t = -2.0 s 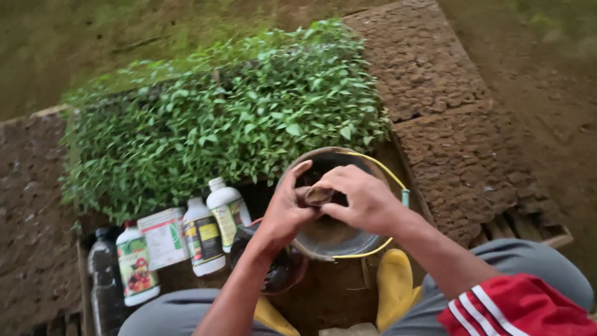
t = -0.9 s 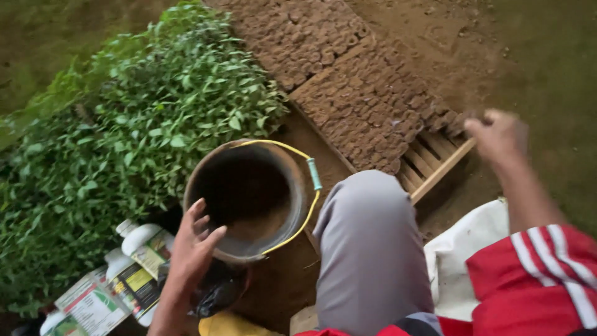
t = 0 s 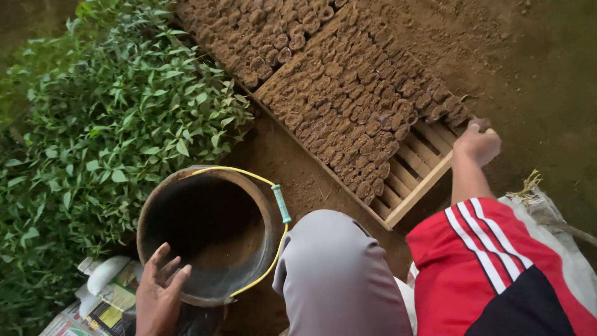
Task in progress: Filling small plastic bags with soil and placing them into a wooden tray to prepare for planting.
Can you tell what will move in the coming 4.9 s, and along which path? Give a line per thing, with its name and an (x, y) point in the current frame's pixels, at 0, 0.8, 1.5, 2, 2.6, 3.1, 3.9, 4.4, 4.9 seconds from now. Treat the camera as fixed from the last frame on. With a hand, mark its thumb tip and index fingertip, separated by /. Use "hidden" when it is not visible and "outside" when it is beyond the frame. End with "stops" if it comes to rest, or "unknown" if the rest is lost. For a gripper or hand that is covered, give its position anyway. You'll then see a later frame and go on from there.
small clear plastic bag: hidden hidden hidden hidden hidden (183, 237) (152, 252) (135, 265) (135, 261)
left hand: (186, 267)/(166, 246) (200, 251)/(181, 230) (192, 254)/(193, 251) (137, 292)/(152, 282) (133, 304)/(133, 282) (164, 279)/(166, 260) (133, 265)/(145, 255) (131, 269)/(144, 260) (142, 278)/(142, 269)
right hand: (479, 126)/(473, 131) (457, 132)/(462, 130) (462, 116)/(462, 123) (290, 107)/(293, 104) (234, 207)/(233, 192) (178, 238)/(196, 232) (166, 256)/(155, 235) (138, 272)/(138, 269) (146, 270)/(151, 266)

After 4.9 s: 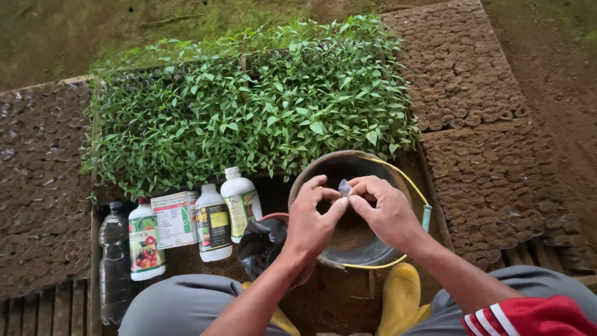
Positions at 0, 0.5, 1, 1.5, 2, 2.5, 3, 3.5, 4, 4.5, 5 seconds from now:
small clear plastic bag: (345, 189) (342, 187) (348, 191) (344, 193) (344, 194) (345, 194) (345, 195) (344, 195) (344, 196) (321, 187) (308, 196)
left hand: (347, 202)/(340, 197) (336, 197)/(337, 195) (333, 196)/(335, 188) (343, 205)/(342, 199) (347, 207)/(343, 196) (344, 204)/(342, 189) (337, 209)/(340, 202) (335, 208)/(340, 193) (347, 212)/(353, 197) (320, 203)/(322, 183) (308, 215)/(308, 194)
right hand: (350, 199)/(351, 199) (362, 191)/(357, 183) (357, 187)/(352, 184) (352, 189)/(348, 188) (352, 190)/(347, 189) (352, 190)/(347, 190) (355, 189)/(350, 189) (353, 190)/(347, 190) (352, 191)/(347, 191) (339, 213)/(339, 201) (324, 188)/(336, 184)

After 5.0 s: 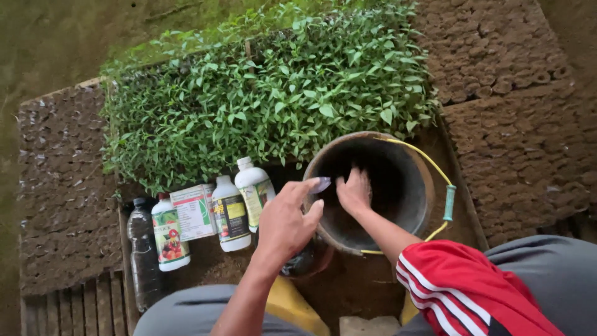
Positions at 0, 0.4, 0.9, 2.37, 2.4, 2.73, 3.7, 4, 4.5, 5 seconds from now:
small clear plastic bag: (320, 185) (320, 184) (336, 186) (357, 185) (357, 185) (357, 185) (346, 180) stops
left hand: (320, 204)/(320, 182) (321, 204)/(321, 182) (340, 213)/(339, 188) (354, 213)/(359, 202) (354, 213)/(358, 202) (350, 209)/(357, 196) (356, 195)/(345, 168) (358, 196)/(356, 169) (360, 192)/(356, 180) (364, 191)/(358, 170)
right hand: (338, 174)/(351, 168) (325, 204)/(332, 199) (350, 191)/(350, 198) (358, 148)/(364, 180) (358, 148)/(364, 181) (360, 168)/(345, 170) (341, 188)/(339, 171) (340, 192)/(338, 175) (369, 182)/(345, 171) (375, 169)/(343, 177)

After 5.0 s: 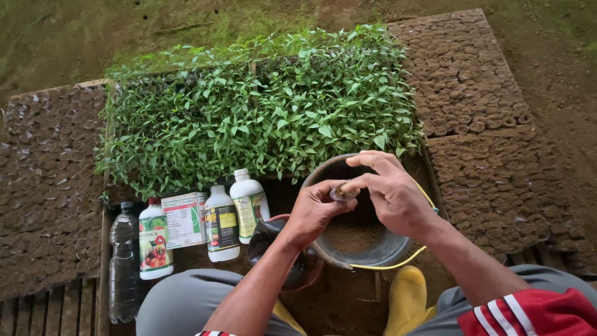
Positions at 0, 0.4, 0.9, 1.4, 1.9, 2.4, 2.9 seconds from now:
small clear plastic bag: (343, 193) (343, 194) (342, 190) (344, 194) (352, 200) (363, 208) (363, 205)
left hand: (361, 203)/(356, 185) (359, 203)/(357, 185) (357, 201)/(354, 179) (358, 204)/(357, 182) (363, 210)/(364, 188) (376, 218)/(377, 199) (377, 218)/(378, 198)
right hand: (373, 183)/(344, 188) (367, 183)/(334, 186) (345, 229)/(350, 213) (333, 233)/(339, 236) (401, 131)/(399, 158) (382, 135)/(383, 172) (381, 139)/(385, 176)

